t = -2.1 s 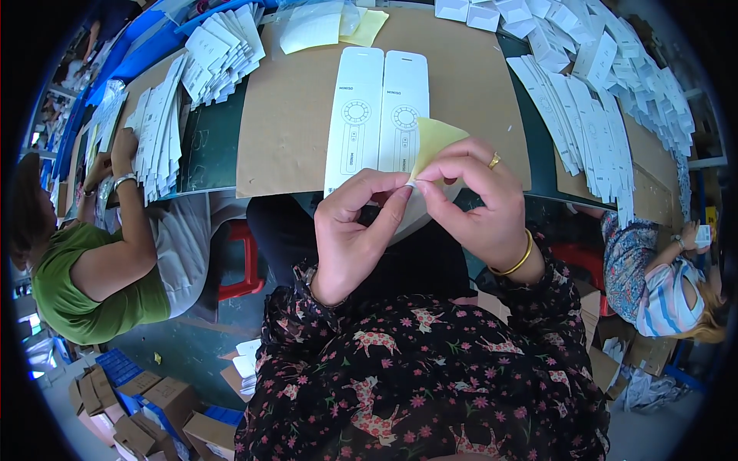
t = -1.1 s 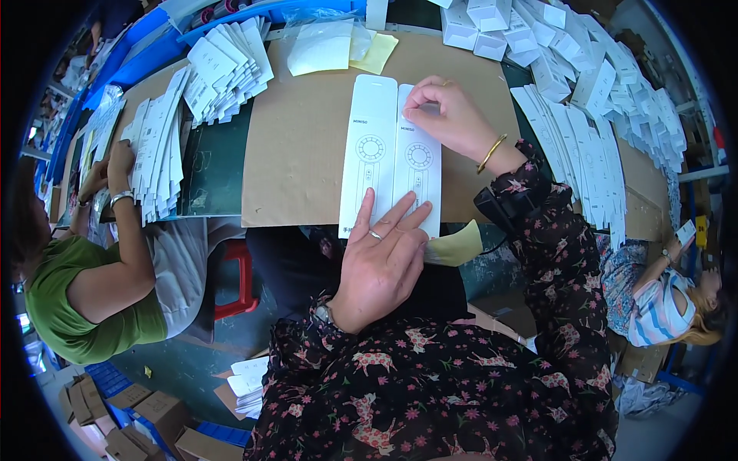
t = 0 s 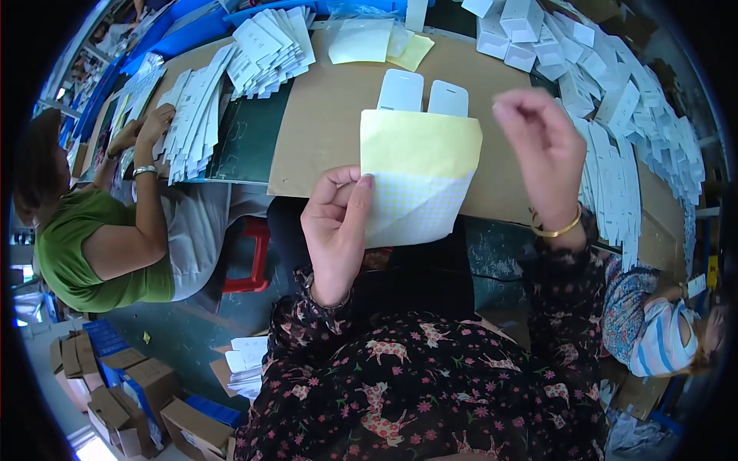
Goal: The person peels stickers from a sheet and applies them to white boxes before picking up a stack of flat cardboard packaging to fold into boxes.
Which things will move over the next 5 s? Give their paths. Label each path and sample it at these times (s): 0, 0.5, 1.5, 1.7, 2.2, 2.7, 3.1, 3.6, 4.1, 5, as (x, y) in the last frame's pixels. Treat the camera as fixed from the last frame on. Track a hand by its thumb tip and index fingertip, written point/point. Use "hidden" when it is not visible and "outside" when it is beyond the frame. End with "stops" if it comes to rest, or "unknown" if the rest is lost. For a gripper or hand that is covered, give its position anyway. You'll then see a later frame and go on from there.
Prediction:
yellow sticker sheet: (417, 175) (413, 176) (433, 208) (431, 207) (430, 209) (433, 213) (394, 194) (427, 211) (409, 193) (408, 202)
long white box: (447, 101) (447, 101) (447, 101) (447, 101) (447, 101) (447, 101) (447, 101) (489, 146) (584, 91) (570, 26)
left hand: (366, 184)/(365, 173) (388, 197)/(367, 170) (387, 212)/(394, 197) (395, 217)/(401, 204) (396, 217)/(401, 202) (396, 218)/(402, 203) (355, 218)/(351, 201) (391, 219)/(397, 204) (375, 188)/(372, 180) (373, 196)/(373, 188)
right hand: (505, 109)/(500, 99) (420, 185)/(418, 173) (415, 85)/(414, 83) (399, 96)/(400, 94) (391, 97)/(396, 96) (391, 92)/(392, 83) (477, 158)/(488, 131) (466, 218)/(504, 173) (604, 134)/(579, 131) (564, 44)/(594, 53)

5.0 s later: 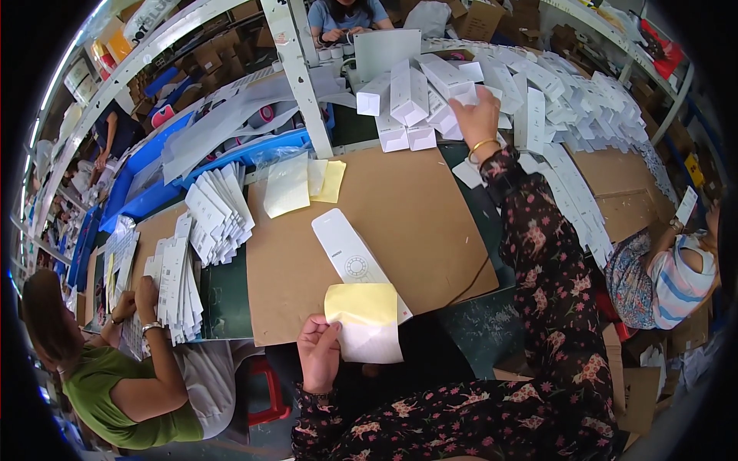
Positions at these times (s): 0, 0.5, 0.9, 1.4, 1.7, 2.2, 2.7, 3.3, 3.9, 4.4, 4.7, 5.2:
yellow sticker sheet: (364, 322) (377, 326) (382, 319) (370, 309) (369, 309) (372, 312) (359, 297) (356, 243) (359, 238) (352, 234) stops
long white box: (356, 265) (359, 258) (439, 150) (534, 91) (498, 71) (458, 69) stops
left hand: (334, 327)/(332, 320) (349, 337)/(347, 328) (355, 333)/(352, 321) (344, 324)/(344, 308) (343, 325)/(341, 315) (346, 323)/(344, 315) (327, 310)/(324, 304) (263, 305)/(267, 299) (260, 295)/(259, 294) (269, 272)/(255, 262) (228, 221)/(201, 223) (232, 220)/(214, 226)
right hand: (451, 99)/(480, 89) (367, 281)/(366, 250) (467, 192)/(446, 165) (552, 106)/(539, 104) (519, 83)/(513, 85) (495, 85)/(494, 79) (388, 198)/(368, 220) (371, 211)/(358, 212) (376, 204)/(362, 204) (376, 204)/(364, 204) (378, 203)/(366, 204) (373, 207)/(365, 208)

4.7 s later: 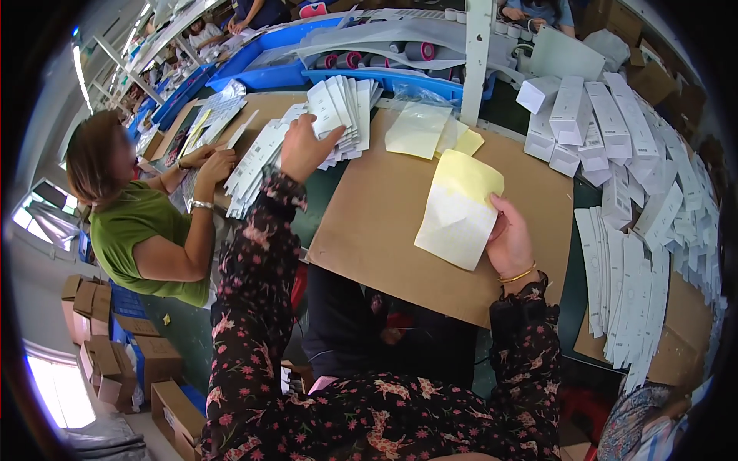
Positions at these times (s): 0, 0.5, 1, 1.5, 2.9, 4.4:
yellow sticker sheet: (459, 209) (458, 208) (458, 209) (484, 198) (514, 204) (454, 230)
stack of flat white cartons: (338, 113) (341, 111) (343, 112) (291, 114) (339, 227) (470, 303)
left hand: (344, 131)/(315, 119) (348, 132)/(326, 129) (330, 131)/(316, 121) (283, 155)/(274, 135) (346, 207)/(407, 212) (423, 274)/(430, 255)
right hand: (497, 197)/(485, 191) (491, 198)/(483, 194) (490, 195)/(484, 194) (519, 189)/(504, 179) (544, 188)/(528, 176) (492, 200)/(479, 194)

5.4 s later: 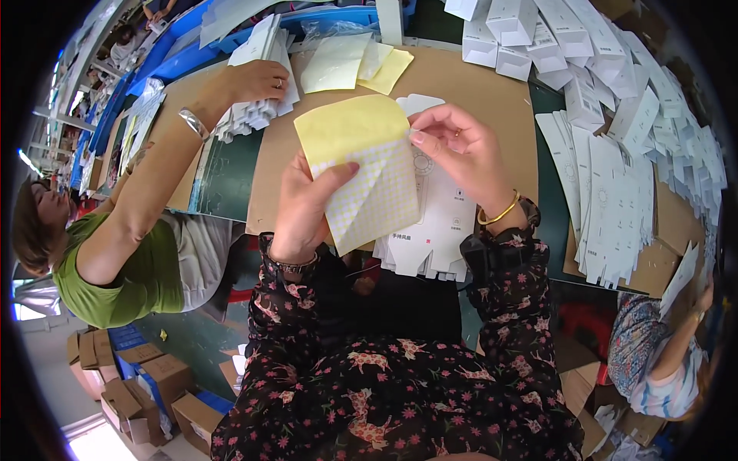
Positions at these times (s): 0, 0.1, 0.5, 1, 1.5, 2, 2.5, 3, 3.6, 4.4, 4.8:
yellow sticker sheet: (361, 168) (359, 171) (357, 178) (361, 176) (355, 149) (428, 260) (423, 250) (420, 252) (423, 255) (444, 246) (382, 226)
flat white carton: (436, 205) (436, 205) (436, 205) (436, 205) (436, 205) (436, 205) (436, 205) (436, 205) (436, 205) (414, 184) (530, 195)
left hand: (353, 167)/(352, 137) (351, 169)/(352, 138) (342, 173)/(361, 149) (347, 173)/(357, 142) (331, 171)/(342, 140) (399, 251)/(412, 235) (401, 247)/(420, 227) (400, 246)/(417, 225) (401, 257)/(415, 227) (422, 260)/(424, 237) (367, 251)/(372, 232)
right hand: (417, 136)/(417, 122) (415, 139)/(412, 125) (415, 142)/(408, 132) (415, 149)/(413, 141) (432, 131)/(430, 125) (420, 130)/(420, 127) (417, 131)/(417, 129) (415, 131)/(419, 128) (433, 109)/(431, 97) (504, 218)/(509, 203) (565, 240)/(571, 228)

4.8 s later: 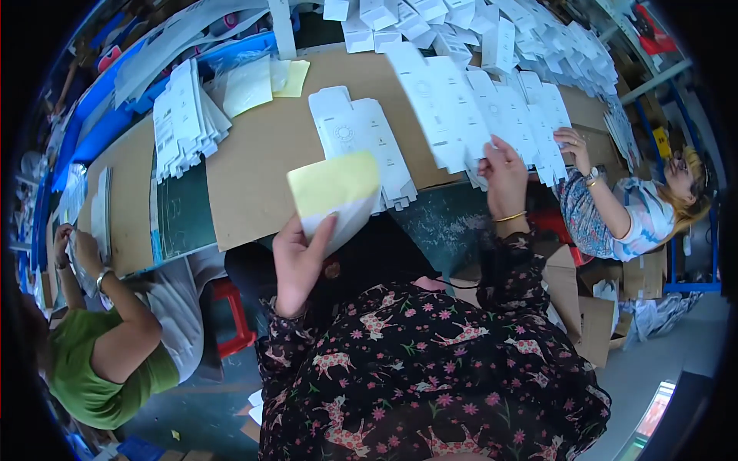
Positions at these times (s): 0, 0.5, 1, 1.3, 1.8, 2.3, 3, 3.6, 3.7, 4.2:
yellow sticker sheet: (337, 198) (330, 208) (312, 217) (308, 206) (312, 214) (315, 218) (319, 223) (369, 238) (396, 253) (392, 240)
flat white carton: (443, 109) (472, 137) stops
left hand: (334, 224)/(330, 208) (319, 201)/(322, 190) (296, 221)/(300, 210) (297, 219)/(300, 208) (317, 223)/(318, 212) (319, 228)/(319, 213) (321, 230)/(324, 215) (348, 246)/(353, 232) (365, 257)/(368, 248) (366, 247)/(363, 243)
right hand: (486, 147)/(485, 138) (404, 174)/(405, 153) (392, 193)/(391, 163) (358, 185)/(355, 158) (331, 204)/(323, 197) (336, 208)/(333, 201) (341, 212)/(337, 208) (363, 148)/(361, 142) (355, 132)/(353, 128) (321, 142)/(326, 140)

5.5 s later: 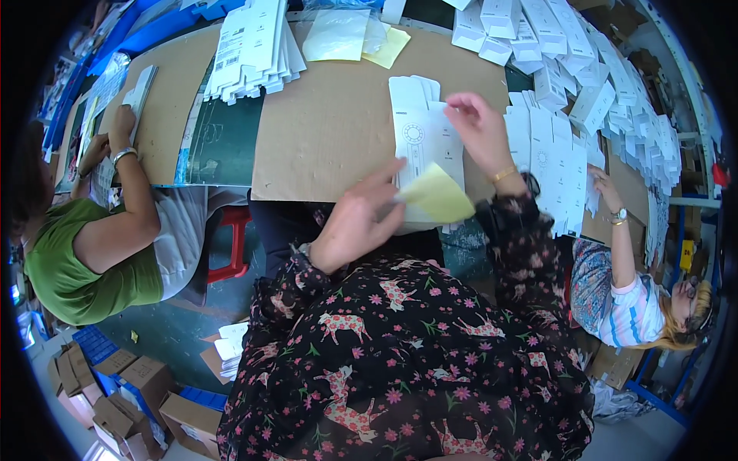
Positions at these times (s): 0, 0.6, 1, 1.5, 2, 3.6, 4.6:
yellow sticker sheet: (431, 201) (430, 215) (399, 188) (381, 184) (389, 174) (418, 207) (423, 212)
flat white carton: (427, 141) (430, 142) (537, 153) (554, 164) (564, 167) stops
left hand: (401, 212)/(400, 202) (402, 211)/(401, 200) (379, 197)/(382, 189) (366, 189)/(369, 182) (370, 181)/(376, 172) (407, 194)/(402, 187) (409, 208)/(403, 201)
right hand: (445, 114)/(447, 105) (458, 187)/(463, 170) (551, 194)/(560, 186) (518, 181)/(527, 164) (443, 180)/(444, 165) (444, 116)/(443, 112) (407, 113)/(412, 111)

